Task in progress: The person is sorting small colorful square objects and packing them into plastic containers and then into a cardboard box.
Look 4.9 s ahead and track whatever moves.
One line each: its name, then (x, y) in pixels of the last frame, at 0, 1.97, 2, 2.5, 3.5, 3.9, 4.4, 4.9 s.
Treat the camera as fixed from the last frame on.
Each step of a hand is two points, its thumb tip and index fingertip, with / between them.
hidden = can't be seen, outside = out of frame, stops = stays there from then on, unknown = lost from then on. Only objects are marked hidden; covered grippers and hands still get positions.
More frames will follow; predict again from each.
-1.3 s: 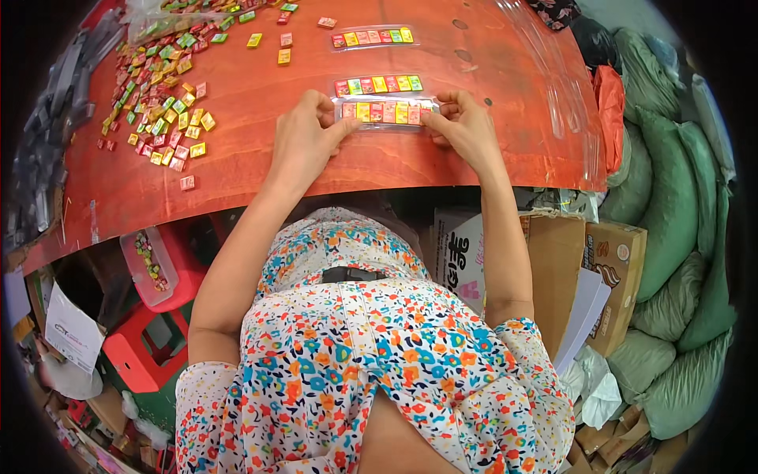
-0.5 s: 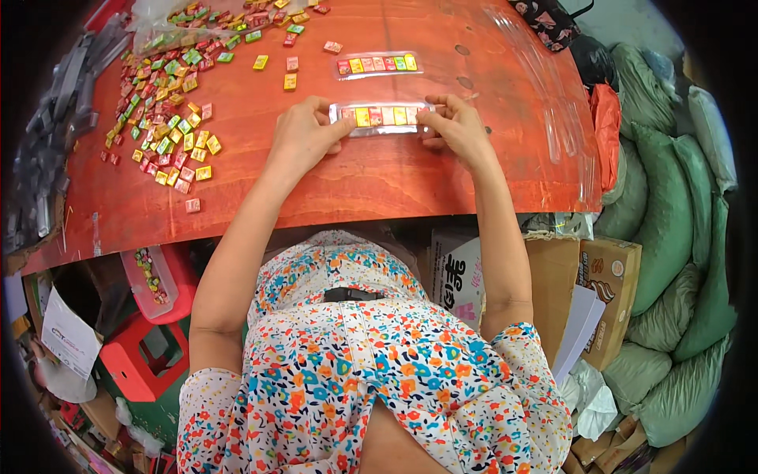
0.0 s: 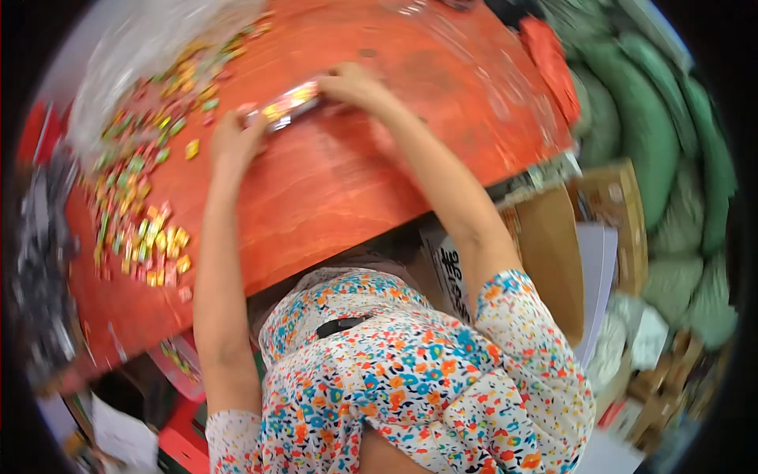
clear plastic tray: hidden hidden hidden hidden hidden hidden (338, 58) (344, 177)
clear plastic tray: hidden hidden hidden hidden hidden hidden (365, 42) (343, 121)
clear plastic tray: hidden hidden hidden hidden hidden hidden (405, 52) (342, 95)
left hand: (263, 116)/(255, 115) (436, 209)/(450, 173) (436, 208)/(451, 172) (458, 219)/(462, 192) (372, 233)/(353, 173) unknown
right hand: (316, 86)/(323, 86) (493, 265)/(499, 254) (493, 265)/(498, 254) (518, 238)/(524, 226) (411, 39)/(424, 27) (393, 1)/(423, 1) (322, 61)/(343, 35) (397, 115)/(390, 90)

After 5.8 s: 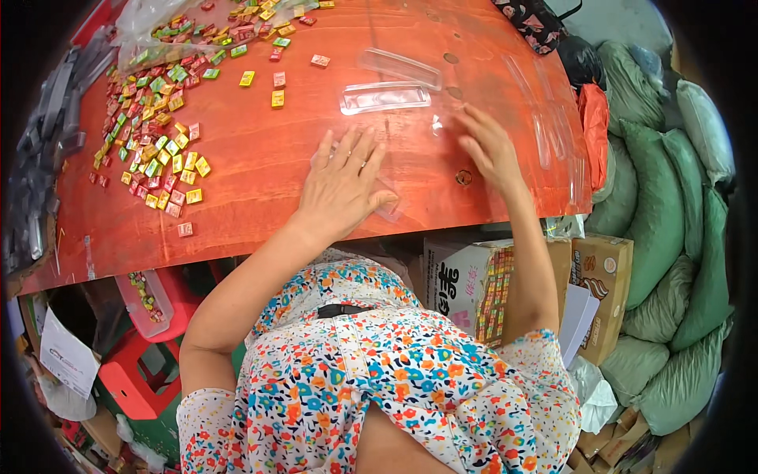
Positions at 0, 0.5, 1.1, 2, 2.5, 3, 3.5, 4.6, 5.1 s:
clear plastic tray: (370, 196) (392, 209) (395, 201) stops
clear plastic tray: (385, 98) (366, 123) (373, 117) (369, 115) stops
clear plastic tray: (400, 69) (381, 95) (386, 93) (405, 92) stops
clear plastic tray: (447, 122) (398, 64) (404, 70) (425, 79) stops
yellow wrapped candy: (277, 100) (277, 100) (277, 100) (277, 100) (277, 100) (277, 100) (277, 100) (303, 148) (308, 157)
pink wrapped candy: (280, 79) (280, 79) (280, 79) (280, 79) (280, 79) (280, 79) (280, 79) (289, 147) (294, 162)
green wrapped candy: hidden hidden hidden hidden hidden hidden (280, 138) (278, 143) (274, 165)
left hand: (391, 198)/(381, 145) (411, 189)/(394, 130) (417, 160)/(400, 115) (211, 179)/(169, 155) (213, 152)/(183, 133) (202, 147)/(177, 129) (204, 152)/(179, 135) (272, 149)/(271, 131) (289, 177)/(274, 165)
right hand: (459, 136)/(455, 117) (402, 92)/(397, 78) (414, 93)/(409, 83) (276, 33)/(300, 7) (219, 32)/(220, 15) (228, 122)/(216, 97) (259, 120)/(247, 82) (305, 155)/(308, 133) (315, 161)/(306, 144)

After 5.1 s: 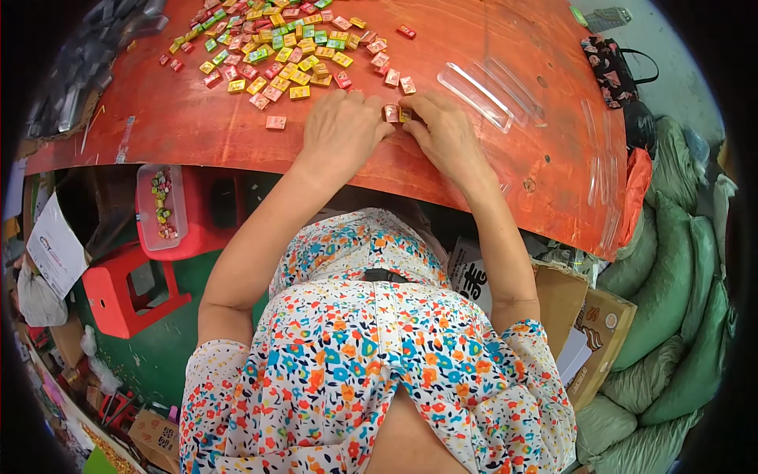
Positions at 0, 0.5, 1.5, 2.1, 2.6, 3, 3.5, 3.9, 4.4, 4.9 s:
yellow wrapped candy: (404, 115) (389, 128) stops
pink wrapped candy: (391, 114) (375, 129) stops
green wrapped candy: (370, 110) (362, 129) stops
red wrapped candy: (342, 79) (342, 79) (348, 132) stops
red wrapped candy: (392, 78) (392, 78) (400, 125) stops
pink wrapped candy: (407, 85) (407, 85) (407, 85) (420, 113) (414, 125) stops
left hand: (379, 127)/(368, 110) (348, 131)/(342, 115) (345, 138)/(354, 114) (391, 77)/(389, 67) (337, 109)/(331, 97) (338, 138)/(336, 118) (349, 147)/(344, 120) (364, 145)/(349, 123) (352, 150)/(339, 115) (352, 149)/(345, 116)
right hand: (409, 121)/(405, 103) (393, 124)/(388, 104) (411, 125)/(405, 103) (427, 114)/(424, 95) (427, 130)/(423, 99) (413, 138)/(405, 107) (409, 136)/(402, 110) (402, 136)/(397, 111) (408, 137)/(405, 105) (404, 138)/(400, 109)

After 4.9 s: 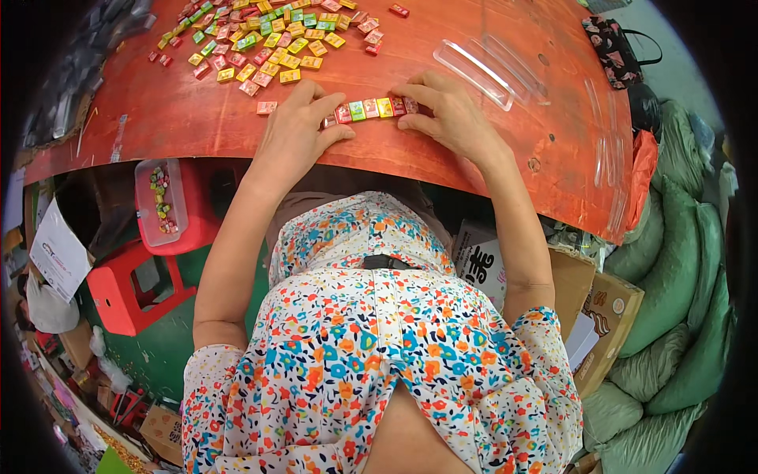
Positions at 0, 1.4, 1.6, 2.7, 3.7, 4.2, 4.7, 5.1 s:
clear plastic tray: hidden (488, 139) (483, 138) hidden hidden (436, 122) stops
yellow wrapped candy: (385, 108) (481, 150) hidden hidden hidden hidden hidden hidden
green wrapped candy: (356, 111) (472, 135) (468, 139) hidden hidden (439, 124) stops
red wrapped candy: (329, 120) hidden hidden hidden hidden (413, 120) stops
yellow wrapped candy: hidden hidden hidden (321, 86) (319, 86) (318, 87) (334, 104) (340, 100)
yellow wrapped candy: hidden hidden hidden (356, 29) (356, 29) (361, 38) (389, 89) (390, 84)
left hand: (348, 132)/(339, 98) (446, 174)/(477, 117) (444, 184)/(471, 120) (312, 100)/(273, 56) (346, 104)/(347, 84) (316, 93)/(312, 83) (349, 116)/(334, 90) (357, 113)/(347, 89)
right hand: (402, 119)/(397, 89) (459, 173)/(489, 132) (448, 178)/(478, 132) (365, 116)/(348, 83) (379, 98)/(371, 76) (374, 41)/(369, 29) (401, 94)/(404, 80) (392, 98)/(380, 76)

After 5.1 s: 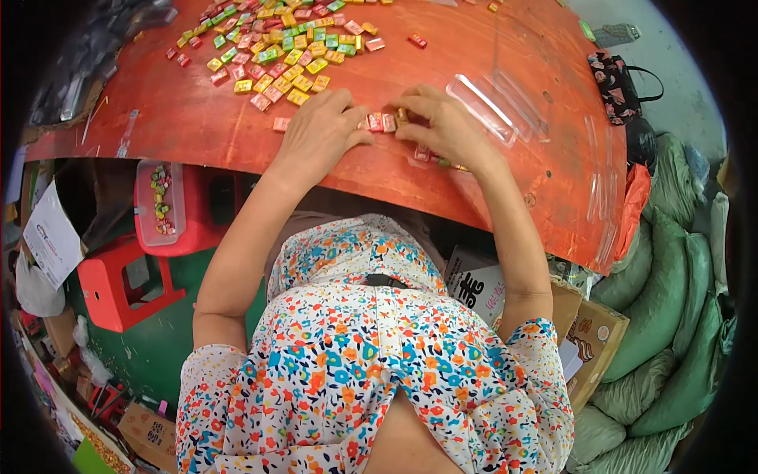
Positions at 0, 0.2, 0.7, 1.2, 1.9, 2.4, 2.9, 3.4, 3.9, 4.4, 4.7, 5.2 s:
pink wrapped candy: (375, 44) (375, 44) (374, 46) (405, 66) (424, 94) (425, 89) (428, 95) (408, 107) stops
pink wrapped candy: (281, 124) (281, 124) hidden hidden (288, 126) (289, 127) hidden hidden hidden (288, 128) (286, 124) (327, 126)
yellow wrapped candy: hidden hidden hidden (310, 124) (311, 123) (311, 123) (312, 122) (332, 126) (325, 121) hidden hidden hidden
left hand: (367, 140)/(359, 116) (366, 141)/(359, 116) (338, 102)/(328, 72) (304, 129)/(298, 110) (284, 135)/(282, 116) (287, 139)/(282, 122) (307, 132)/(295, 115) (328, 136)/(316, 127) (327, 128)/(316, 112) (283, 96)/(280, 87) (288, 126)/(274, 123) (342, 135)/(335, 106)
right hand: (401, 128)/(392, 105) (392, 129)/(384, 108) (375, 56)/(382, 38) (411, 68)/(397, 57) (427, 88)/(417, 72) (429, 79)/(424, 67) (434, 95)/(421, 77) (410, 114)/(399, 91) (402, 120)/(393, 90) (406, 121)/(394, 88) (406, 120)/(395, 87) (398, 121)/(389, 90)

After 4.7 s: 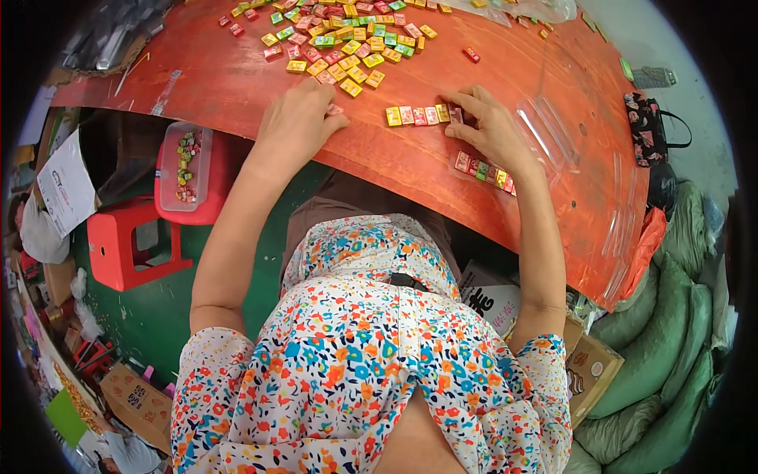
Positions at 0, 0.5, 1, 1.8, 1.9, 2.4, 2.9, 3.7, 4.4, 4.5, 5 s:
clear plastic tray: (487, 173) (487, 173) (487, 173) (487, 173) (487, 173) (487, 173) (486, 193) (480, 186) stops
clear plastic tray: (529, 144) (529, 144) (529, 144) (523, 148) (521, 147) (499, 150) (500, 171) (493, 156) hidden hidden hidden
clear plastic tray: (545, 137) (545, 137) (545, 137) (545, 137) (545, 137) (545, 137) (541, 133) (539, 123) stops
pink wrapped candy: (406, 115) (405, 115) (459, 116) (533, 141) (534, 143) hidden hidden hidden hidden hidden hidden
red wrapped candy: (419, 116) (418, 115) (465, 122) (536, 149) (536, 151) hidden hidden hidden hidden hidden hidden
pink wrapped candy: (431, 115) (431, 114) (474, 125) (540, 157) (541, 159) hidden hidden hidden hidden hidden hidden
yellow wrapped candy: (393, 116) (393, 116) (447, 114) (528, 135) (528, 136) hidden hidden hidden hidden hidden hidden
yellow wrapped candy: (443, 113) (443, 113) (488, 129) (545, 164) (545, 166) hidden hidden hidden hidden hidden hidden
pink wrapped candy: (456, 115) (454, 115) (497, 138) (547, 172) hidden hidden hidden hidden hidden hidden hidden
pink wrapped candy: (334, 110) (374, 119) hidden hidden hidden hidden hidden hidden hidden hidden hidden
yellow wrapped candy: hidden hidden hidden hidden hidden hidden hidden (412, 85) (417, 83) (416, 82) (439, 107)
left hand: (335, 112)/(321, 107) (387, 131)/(384, 101) (444, 122)/(443, 104) (501, 152)/(526, 120) (498, 163)/(521, 119) (478, 197)/(496, 140) (471, 211)/(495, 155) unknown
right hand: (450, 128)/(444, 94) (442, 127)/(437, 96) (476, 135)/(480, 115) (542, 177)/(557, 160) (534, 178)/(553, 158) (496, 191)/(513, 157) (520, 146)/(528, 125) (421, 76)/(414, 40) (424, 95)/(422, 73) (420, 87)/(417, 68) (441, 113)/(433, 97)

